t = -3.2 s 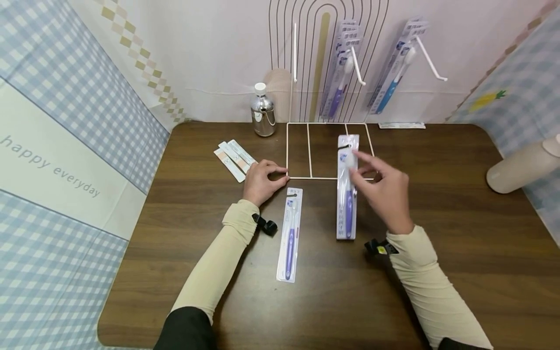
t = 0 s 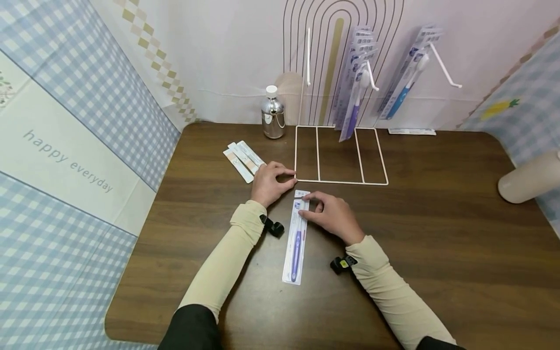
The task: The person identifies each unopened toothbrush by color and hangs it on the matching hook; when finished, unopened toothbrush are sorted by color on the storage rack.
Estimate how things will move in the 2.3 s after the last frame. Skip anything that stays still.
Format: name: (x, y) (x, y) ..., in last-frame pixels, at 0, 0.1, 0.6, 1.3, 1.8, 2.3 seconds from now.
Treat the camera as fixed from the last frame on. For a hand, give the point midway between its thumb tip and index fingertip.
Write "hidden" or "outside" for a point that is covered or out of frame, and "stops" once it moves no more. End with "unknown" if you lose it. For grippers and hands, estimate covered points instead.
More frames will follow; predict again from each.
packaged purple toothbrush: (296, 238) (296, 237) (311, 236) (378, 173) (381, 145) (367, 123)
right hand: (304, 206) (304, 206) (315, 205) (386, 140) (393, 110) (377, 97)

